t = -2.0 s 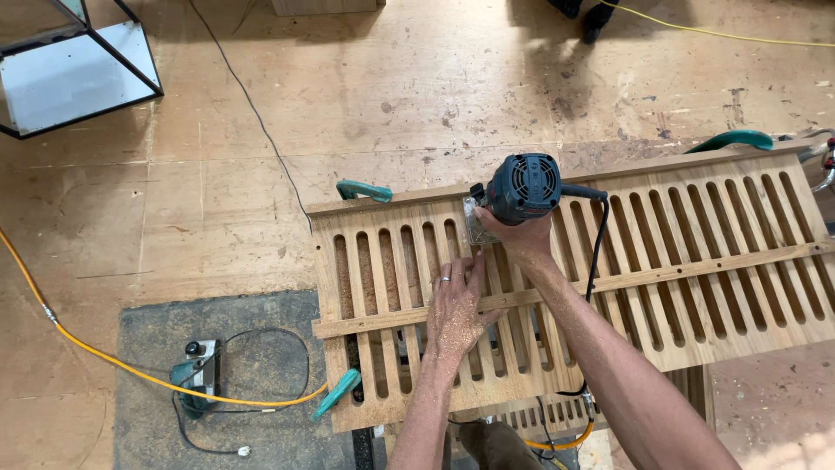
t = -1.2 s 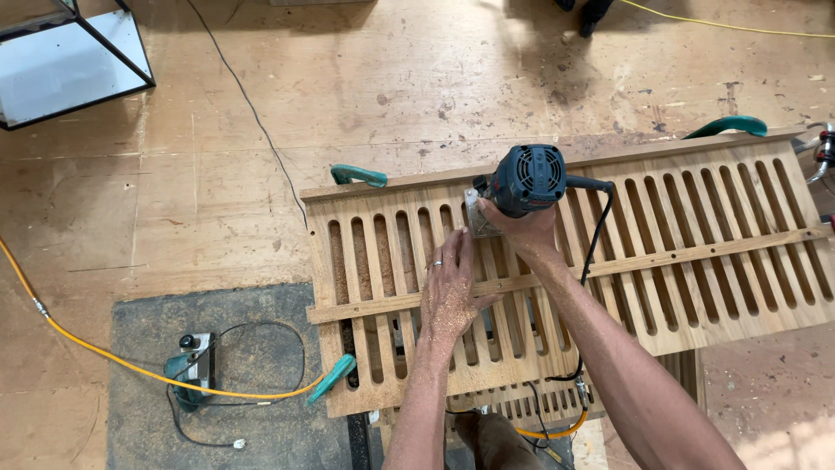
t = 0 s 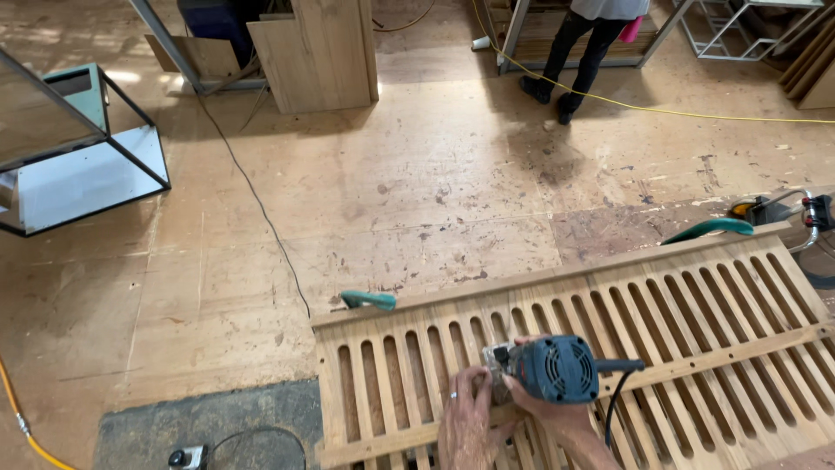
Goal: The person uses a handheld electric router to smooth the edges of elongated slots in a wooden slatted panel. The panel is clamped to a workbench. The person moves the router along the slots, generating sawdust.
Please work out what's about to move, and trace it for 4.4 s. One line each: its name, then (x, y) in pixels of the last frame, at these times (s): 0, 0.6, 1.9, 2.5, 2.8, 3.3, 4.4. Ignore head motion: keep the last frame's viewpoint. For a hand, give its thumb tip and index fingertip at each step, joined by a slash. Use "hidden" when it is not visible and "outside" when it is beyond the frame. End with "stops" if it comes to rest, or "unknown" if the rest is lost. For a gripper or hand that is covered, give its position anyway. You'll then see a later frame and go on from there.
dark blue Bosch trim router: (545, 371) (537, 393) (510, 306) (517, 324) (524, 342) (538, 356) (520, 314)
left hand: (513, 414)/(489, 375) (481, 390)/(481, 390) (521, 421)/(481, 353) (521, 415)/(474, 344) (531, 415)/(486, 344) (516, 429)/(480, 351) (510, 385)/(484, 346)
right hand: (507, 378)/(516, 346) (540, 378)/(529, 361) (488, 333)/(494, 296) (505, 344)/(509, 319) (506, 368)/(524, 323) (497, 382)/(521, 335) (476, 342)/(534, 287)

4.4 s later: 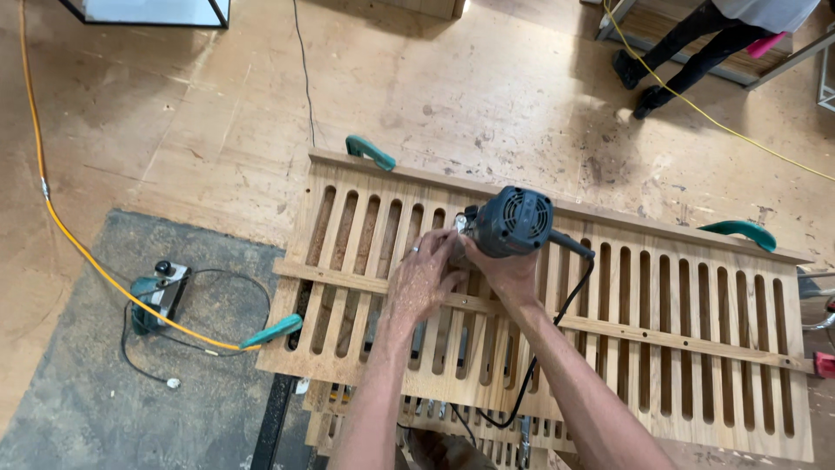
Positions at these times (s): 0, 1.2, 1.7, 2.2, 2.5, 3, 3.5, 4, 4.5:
dark blue Bosch trim router: (505, 226) (515, 180) (534, 170) (539, 189) (541, 201) (534, 232) (536, 239) stops
left hand: (466, 277)/(458, 237) (470, 251)/(460, 225) (498, 245)/(483, 225) (496, 262)/(485, 238) (496, 269)/(483, 241) (489, 280)/(479, 249) stops
right hand: (452, 232)/(530, 210) (468, 191)/(504, 171) (487, 178)/(517, 172) (494, 196)/(532, 183) (497, 214)/(531, 198) (489, 241)/(539, 216) (488, 247)/(551, 218) (495, 252)/(547, 230) (497, 250)/(544, 230)

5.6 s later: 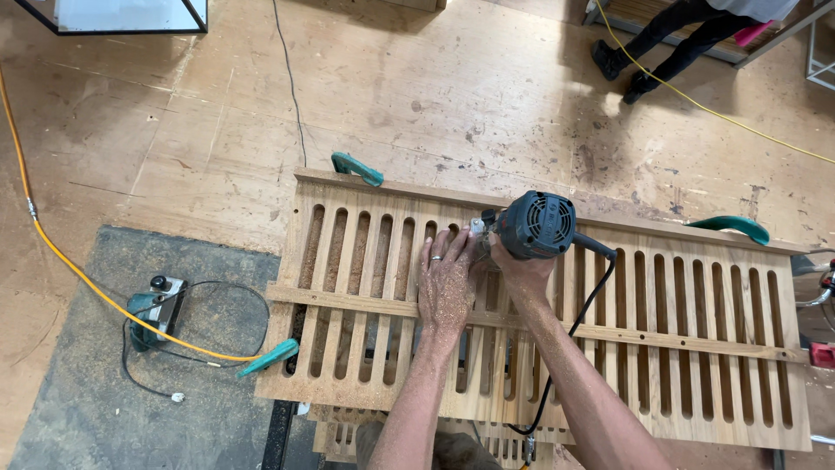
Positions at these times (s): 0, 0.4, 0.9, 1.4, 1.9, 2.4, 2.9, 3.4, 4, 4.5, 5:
dark blue Bosch trim router: (528, 228) (531, 223) (531, 218) (533, 217) (527, 214) (523, 223) (524, 233) (524, 242) (523, 251) (524, 259) (523, 263)
left hand: (484, 265)/(473, 238) (487, 257)/(474, 233) (486, 252)/(476, 229) (491, 254)/(479, 228) (482, 253)/(483, 226) (473, 262)/(479, 235) (455, 281)/(476, 242) (455, 292)/(478, 251) (460, 296)/(477, 259) (475, 301)/(478, 268) (475, 304)/(478, 274)
right hand: (489, 240)/(534, 213) (489, 231)/(532, 205) (493, 226)/(531, 201) (490, 225)/(529, 209) (494, 232)/(527, 207) (494, 236)/(514, 214) (490, 244)/(520, 221) (487, 252)/(525, 232) (489, 260)/(526, 236) (489, 268)/(526, 243) (492, 274)/(522, 245)

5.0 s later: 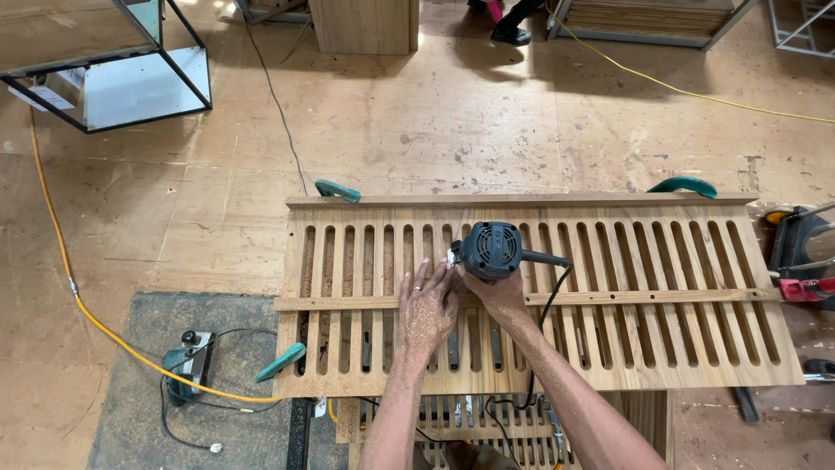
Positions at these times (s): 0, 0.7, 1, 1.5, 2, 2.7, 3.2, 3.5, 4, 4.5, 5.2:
dark blue Bosch trim router: (488, 253) (489, 256) (485, 257) (485, 260) (483, 253) (484, 227) (484, 212) (484, 212) (489, 211) (488, 223) (487, 243)
left hand: (452, 296)/(453, 271) (458, 313)/(443, 260) (456, 316)/(440, 258) (456, 318)/(442, 261) (471, 319)/(437, 260) (473, 316)/(439, 262) (474, 316)/(440, 260) stops
right hand: (461, 267)/(487, 239) (459, 269)/(485, 243) (458, 271)/(486, 246) (452, 271)/(478, 245) (451, 261)/(477, 240) (450, 235)/(490, 215) (453, 225)/(489, 201) (450, 225)/(489, 198) (449, 225)/(485, 201) (449, 237)/(488, 214) (449, 254)/(488, 232)

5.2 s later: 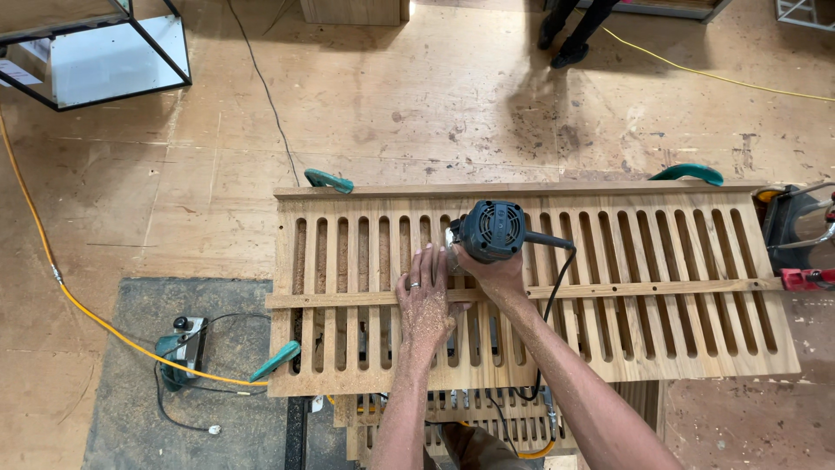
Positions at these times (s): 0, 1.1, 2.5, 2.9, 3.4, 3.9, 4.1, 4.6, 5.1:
dark blue Bosch trim router: (487, 234) (487, 250) (482, 199) (483, 196) (486, 206) (487, 232) (488, 237) (489, 247) (487, 247)
right hand: (447, 246)/(487, 221) (450, 264)/(487, 236) (445, 212)/(483, 187) (445, 210)/(484, 184) (448, 220)/(482, 194) (449, 243)/(492, 216) (448, 250)/(486, 221) (454, 264)/(482, 236) (447, 258)/(475, 234)

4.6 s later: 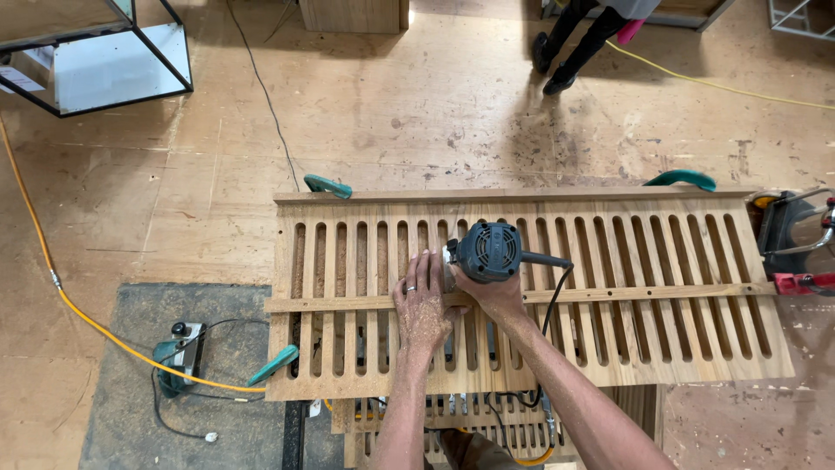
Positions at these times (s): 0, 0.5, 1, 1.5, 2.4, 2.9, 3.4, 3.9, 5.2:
dark blue Bosch trim router: (484, 253) (482, 253) (480, 230) (483, 207) (476, 177) (473, 171) (493, 184) (499, 194) (506, 236)
left hand: (466, 312)/(436, 253) (466, 313)/(438, 254) (456, 281)/(436, 252) (451, 264)/(440, 236) (452, 251)/(439, 228) (457, 247)/(444, 230) (477, 256)/(464, 238) (480, 267)/(464, 241) (480, 281)/(463, 243)
right hand: (449, 269)/(478, 242) (443, 264)/(471, 240) (437, 240)/(480, 218) (442, 221)/(485, 197) (443, 190)/(470, 170) (441, 184)/(465, 170) (466, 194)/(489, 182) (469, 208)/(495, 189) (460, 247)/(509, 217)

